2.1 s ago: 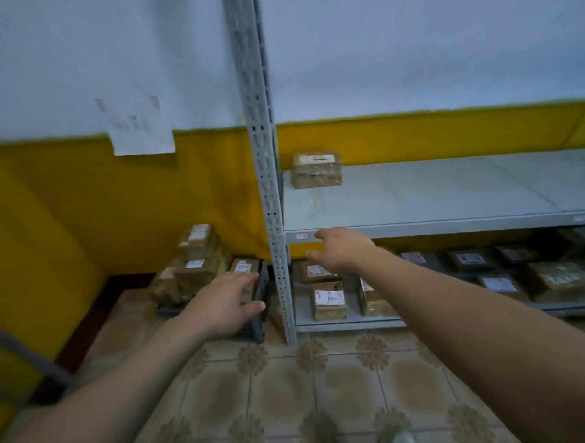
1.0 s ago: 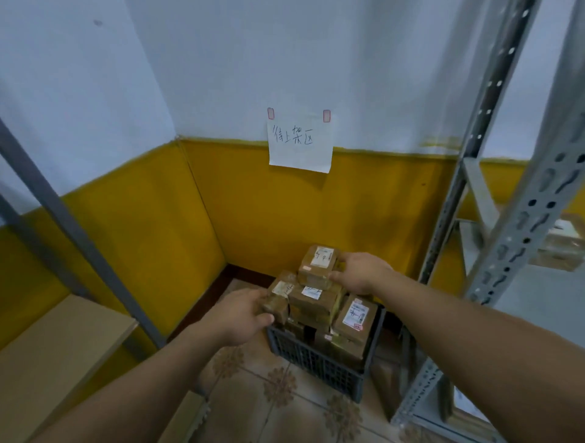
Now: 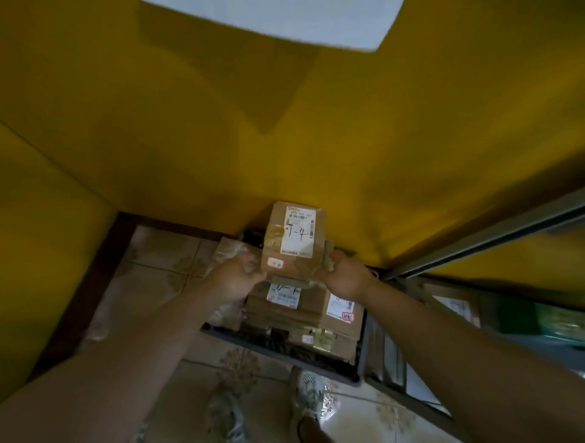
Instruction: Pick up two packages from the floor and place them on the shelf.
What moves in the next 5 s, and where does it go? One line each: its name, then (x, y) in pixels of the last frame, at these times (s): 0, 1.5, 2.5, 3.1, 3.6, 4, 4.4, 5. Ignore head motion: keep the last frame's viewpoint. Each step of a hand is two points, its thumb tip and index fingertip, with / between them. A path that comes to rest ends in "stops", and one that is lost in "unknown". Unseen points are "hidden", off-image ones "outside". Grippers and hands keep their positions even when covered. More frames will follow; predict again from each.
small yellow-taped cardboard package marked 1-4: (294, 239) (224, 272) (216, 250) (265, 258) (299, 258) (297, 258) (300, 260) (301, 261)
long clear-taped cardboard package marked 1-4: (229, 274) (229, 274) (229, 274) (229, 274) (229, 274) (228, 282) (231, 282) (204, 250)
large cardboard box with green print: (288, 294) (293, 273) (292, 273) (278, 312) stops
left hand: (266, 272)/(260, 264) (210, 281)/(210, 265) (202, 263)/(200, 247) (248, 265)/(252, 254) (277, 266)/(283, 257) (224, 293)/(202, 280) (225, 294)/(208, 283) (192, 275)/(192, 263)
right hand: (311, 265)/(311, 267) (309, 280)/(320, 274) (312, 274)/(320, 272) (343, 280)/(345, 283) (302, 244)/(320, 225) (297, 250)/(315, 228) (295, 252)/(314, 230) (298, 253)/(318, 241)

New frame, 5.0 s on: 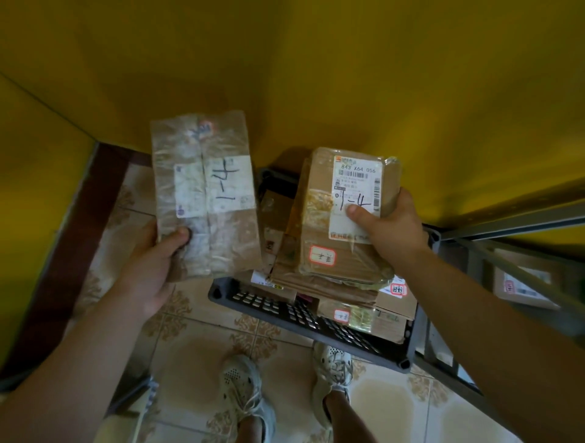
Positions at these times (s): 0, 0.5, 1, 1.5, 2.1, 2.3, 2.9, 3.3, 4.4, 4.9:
small yellow-taped cardboard package marked 1-4: (349, 216) (358, 216) outside hidden hidden hidden hidden hidden hidden hidden
long clear-taped cardboard package marked 1-4: (206, 195) (258, 219) hidden hidden hidden hidden hidden hidden hidden hidden
left hand: (188, 233)/(188, 214) (229, 238)/(227, 217) unknown
right hand: (351, 204)/(380, 187) (367, 213)/(370, 189) outside unknown

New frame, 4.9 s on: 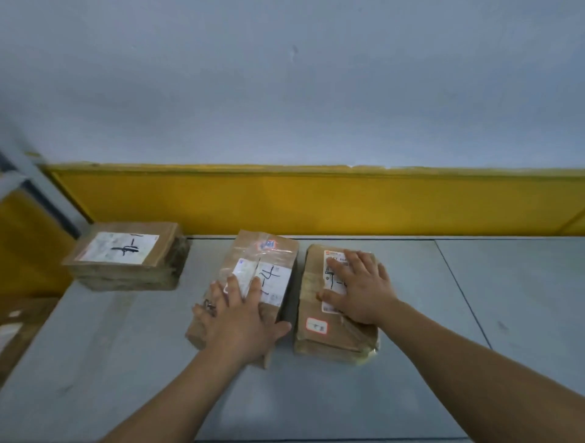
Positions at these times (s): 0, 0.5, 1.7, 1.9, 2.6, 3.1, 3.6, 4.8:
small yellow-taped cardboard package marked 1-4: (338, 301) (358, 276) (388, 260) (386, 255) (387, 249) (386, 246) (387, 250) (403, 242)
long clear-taped cardboard package marked 1-4: (247, 292) (256, 279) (257, 260) (256, 260) (259, 258) (260, 259) (262, 261) (264, 263)
left hand: (290, 316)/(256, 273) (266, 310)/(266, 262) (302, 258)/(284, 228) (302, 258)/(284, 227) (305, 256)/(287, 226) (304, 257)/(287, 227) (307, 259)/(288, 228) (221, 318)/(195, 281)
right hand: (318, 288)/(329, 252) (343, 259)/(359, 237) (362, 244)/(385, 232) (358, 265)/(365, 243) (356, 246)/(365, 231) (357, 243)/(367, 226) (361, 249)/(370, 233) (242, 268)/(251, 235)

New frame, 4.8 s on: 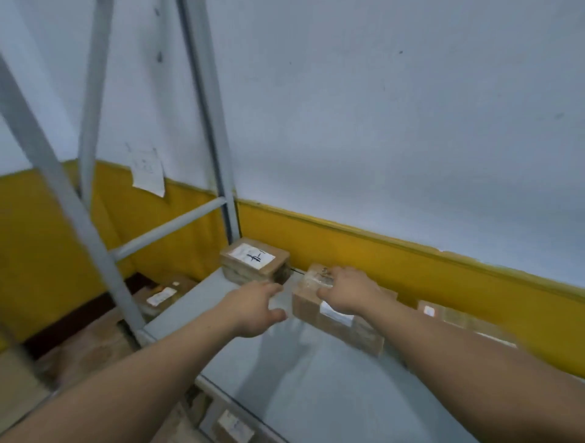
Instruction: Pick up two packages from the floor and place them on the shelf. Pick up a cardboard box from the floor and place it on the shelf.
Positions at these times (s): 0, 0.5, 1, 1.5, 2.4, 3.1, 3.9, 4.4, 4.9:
large cardboard box with green print: (165, 296) (165, 296) (165, 296) (165, 296) (165, 296) (165, 291) (154, 279) (96, 252) outside
left hand: (290, 309)/(284, 282) outside outside outside (69, 275)/(82, 273) (146, 289)/(156, 282) (137, 276)/(145, 257) (81, 241)/(96, 220) outside
right hand: (316, 288)/(331, 272) (38, 358)/(81, 321) outside (6, 293)/(34, 284) (118, 262)/(132, 266) (167, 289)/(181, 289) (165, 272)/(184, 270) (100, 248)/(117, 249) outside

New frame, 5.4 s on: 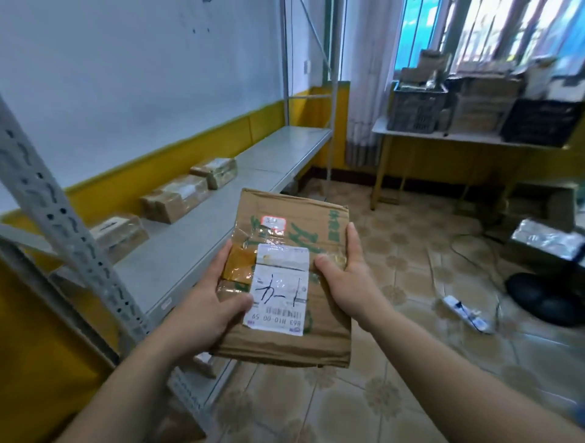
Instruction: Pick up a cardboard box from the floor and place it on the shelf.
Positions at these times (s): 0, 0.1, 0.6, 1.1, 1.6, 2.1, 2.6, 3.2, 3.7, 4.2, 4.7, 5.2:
large cardboard box with green print: (286, 278) (295, 253) (331, 179) (295, 163) (211, 207) (201, 225) (199, 228) (164, 248) (150, 254) (149, 261) (145, 260) (135, 257)
left hand: (254, 288)/(229, 230) (268, 255)/(246, 207) (314, 168)/(305, 140) (287, 152)/(271, 134) (207, 189)/(181, 180) (188, 201)/(166, 196) (197, 203)/(166, 206) (152, 216)/(124, 219) (140, 224)/(109, 229) (142, 226)/(108, 230) (141, 224)/(110, 228) (182, 228)/(151, 235)
right hand: (315, 250)/(349, 216) (322, 224)/(353, 196) (352, 152)/(376, 139) (309, 137)/(322, 126) (219, 173)/(226, 161) (190, 183)/(182, 176) (181, 186)/(168, 183) (170, 196)/(164, 189) (151, 206)/(145, 199) (147, 212)/(137, 204) (148, 208)/(138, 201) (165, 211)/(139, 207)

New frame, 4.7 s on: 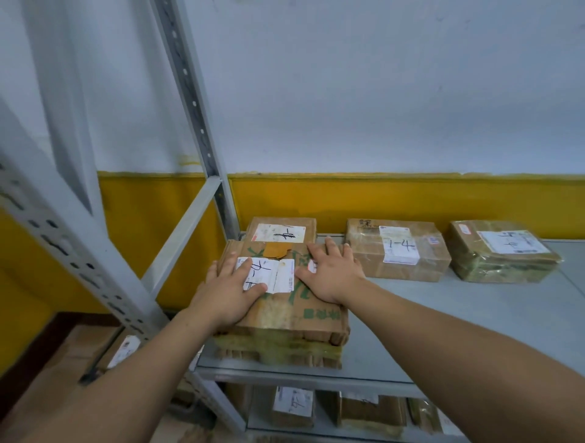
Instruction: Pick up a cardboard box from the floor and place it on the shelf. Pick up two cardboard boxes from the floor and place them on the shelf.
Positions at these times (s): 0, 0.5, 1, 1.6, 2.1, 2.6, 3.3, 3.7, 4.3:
large cardboard box with green print: (279, 294) (277, 282) (277, 282) (277, 282) (277, 282) (277, 282) hidden hidden hidden
small cardboard box with red stickers: hidden hidden (199, 348) (199, 348) (199, 348) (199, 348) (200, 343) (184, 341) (164, 349)
brown cardboard box marked 1-5: (123, 353) (123, 353) (123, 353) (123, 353) (123, 353) (123, 353) (123, 353) (123, 353) (133, 343)
left hand: (265, 281)/(248, 255) (253, 361)/(229, 323) outside outside (2, 385)/(19, 370) (82, 350)/(92, 342) (180, 350)/(184, 339) (169, 342)/(173, 332) (127, 346)/(122, 345)
right hand: (294, 266)/(309, 241) (265, 313)/(267, 268) outside/(15, 431) (46, 392)/(75, 373) (107, 333)/(127, 328) (135, 327)/(160, 322) (204, 338)/(219, 328) (188, 334)/(205, 321) (172, 336)/(182, 327)

